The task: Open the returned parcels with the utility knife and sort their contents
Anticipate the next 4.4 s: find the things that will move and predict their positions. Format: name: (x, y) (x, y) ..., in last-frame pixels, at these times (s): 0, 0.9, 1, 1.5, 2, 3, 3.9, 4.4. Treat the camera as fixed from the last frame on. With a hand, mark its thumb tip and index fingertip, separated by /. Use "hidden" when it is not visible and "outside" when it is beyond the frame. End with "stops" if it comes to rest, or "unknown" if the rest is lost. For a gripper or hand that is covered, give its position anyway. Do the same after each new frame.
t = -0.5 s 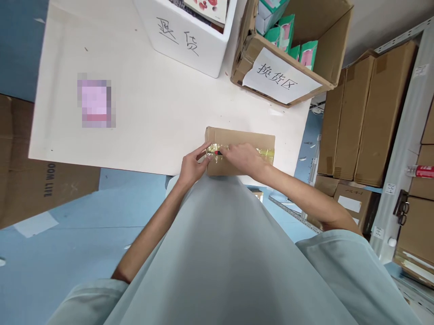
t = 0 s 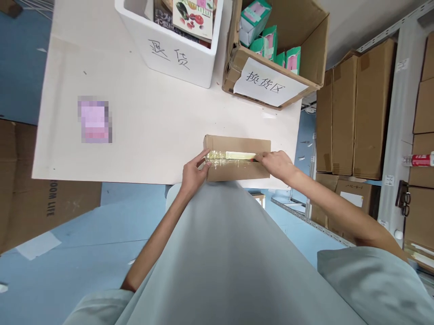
taped cardboard parcel: (237, 158) (191, 157) (191, 157) (197, 159) (197, 159) (176, 149) (247, 140) (250, 141)
red and black utility knife: (258, 159) (218, 159) (218, 159) (241, 166) (250, 169) (227, 154) (274, 147) (243, 161)
left hand: (212, 161)/(210, 149) (160, 148)/(150, 144) (159, 148)/(151, 144) (166, 150)/(159, 146) (167, 151)/(160, 147) (128, 146)/(121, 147) (217, 133)/(216, 122) (233, 133)/(231, 123)
right hand: (265, 160)/(258, 160) (229, 161)/(220, 159) (232, 162)/(224, 161) (257, 172)/(246, 167) (253, 171)/(247, 167) (227, 155)/(224, 151) (276, 151)/(272, 142) (244, 164)/(241, 150)

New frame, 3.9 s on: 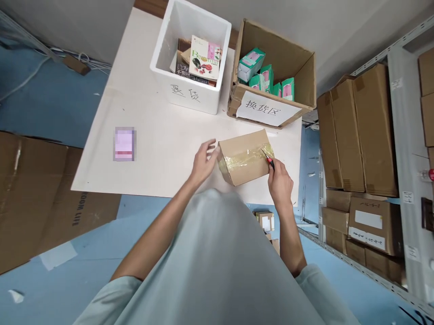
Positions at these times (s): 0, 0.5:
red and black utility knife: (270, 162) (240, 175)
left hand: (218, 151)/(219, 142) (231, 151)/(231, 142)
right hand: (271, 166)/(269, 158) (241, 179)/(239, 165)

